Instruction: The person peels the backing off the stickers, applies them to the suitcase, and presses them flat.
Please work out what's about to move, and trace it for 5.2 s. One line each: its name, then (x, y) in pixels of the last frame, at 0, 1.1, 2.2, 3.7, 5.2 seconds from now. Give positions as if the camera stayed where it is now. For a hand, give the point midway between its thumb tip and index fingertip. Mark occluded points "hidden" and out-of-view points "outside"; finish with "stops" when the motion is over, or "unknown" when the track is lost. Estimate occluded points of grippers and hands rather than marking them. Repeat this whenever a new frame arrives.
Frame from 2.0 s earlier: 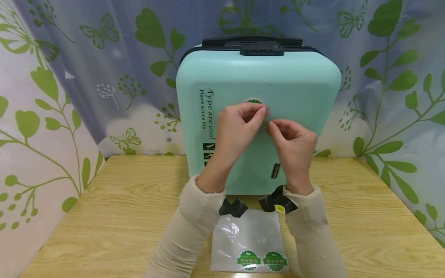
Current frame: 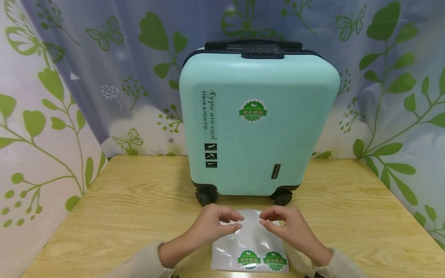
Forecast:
glossy white sticker backing sheet: (248, 240) (248, 240) (248, 235) (246, 231) (246, 229)
left hand: (242, 218) (237, 244) (236, 249) (235, 246) (234, 242)
right hand: (257, 215) (249, 249) (249, 250) (240, 250) (242, 243)

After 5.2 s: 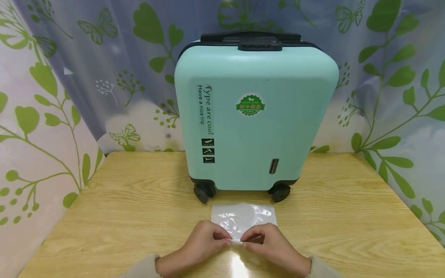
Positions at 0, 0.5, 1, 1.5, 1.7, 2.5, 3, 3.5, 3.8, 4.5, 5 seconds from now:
round green sticker: hidden hidden hidden (244, 244) (245, 244) (245, 241) (246, 239) (248, 235) (250, 232) (251, 219) (249, 199)
glossy white sticker backing sheet: (243, 225) (243, 225) (243, 225) (243, 226) (243, 225) (243, 226) (241, 227) (239, 228) (241, 236) (246, 236) (244, 234)
left hand: (232, 237) (232, 239) (231, 239) (231, 239) (231, 239) (231, 240) (230, 240) (231, 242) (230, 243) (232, 243) (234, 217)
right hand: (240, 238) (240, 238) (241, 238) (241, 237) (242, 238) (244, 234) (245, 229) (248, 224) (251, 219) (254, 206) (254, 188)

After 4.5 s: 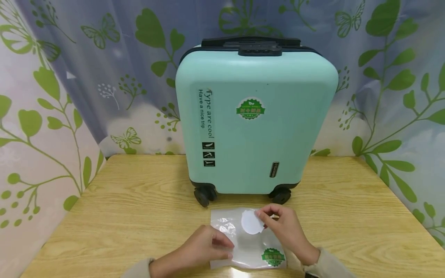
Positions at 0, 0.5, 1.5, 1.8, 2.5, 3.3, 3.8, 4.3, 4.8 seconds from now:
round green sticker: (252, 222) (250, 202) (246, 196) (244, 198) (244, 179) (245, 174) (242, 164) (243, 155) (246, 143)
left hand: (233, 247) (235, 220) (239, 187) (238, 188) (233, 183) (233, 178) (232, 168) (233, 158) (235, 146)
right hand: (254, 209) (254, 192) (248, 190) (247, 192) (257, 180) (254, 172) (253, 165) (253, 157) (256, 145)

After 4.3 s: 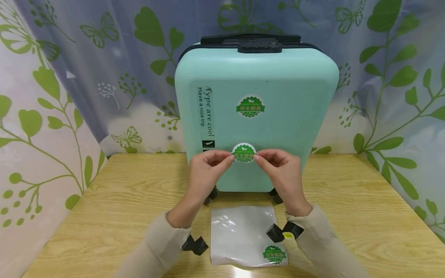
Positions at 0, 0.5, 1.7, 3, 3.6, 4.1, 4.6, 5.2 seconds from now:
round green sticker: (243, 153) (247, 141) (248, 133) stops
left hand: (233, 156) (235, 144) (237, 135) stops
right hand: (254, 155) (256, 143) (259, 135) stops

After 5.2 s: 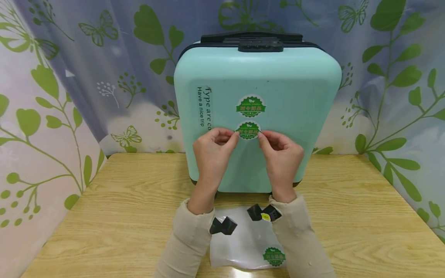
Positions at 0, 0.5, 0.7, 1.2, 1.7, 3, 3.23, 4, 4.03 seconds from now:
left hand: (236, 134) (236, 134) (236, 132) (242, 126) (252, 125) (260, 141) (261, 152) (265, 193) (265, 195)
right hand: (257, 133) (257, 134) (257, 133) (258, 133) (257, 136) (266, 164) (266, 174) (266, 202) (266, 203)

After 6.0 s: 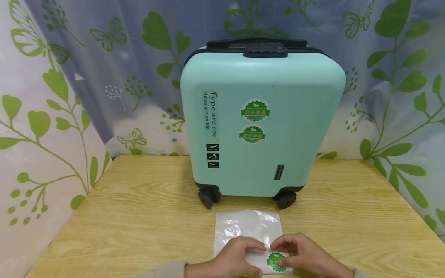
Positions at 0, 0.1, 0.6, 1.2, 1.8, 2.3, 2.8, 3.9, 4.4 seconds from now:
round green sticker: (277, 261) (278, 262) (277, 259) (278, 248) (278, 242) (278, 243) (277, 242) stops
glossy white sticker backing sheet: (250, 233) (250, 233) (252, 230) (254, 228) (255, 226) (255, 227) (256, 228) (257, 231) (257, 231)
left hand: (263, 255) (263, 255) (262, 252) (259, 242) (259, 237) (262, 237) (262, 237) (260, 240) (260, 242)
right hand: (271, 248) (271, 249) (270, 250) (265, 243) (265, 238) (265, 237) (265, 234) (272, 230) (273, 231)

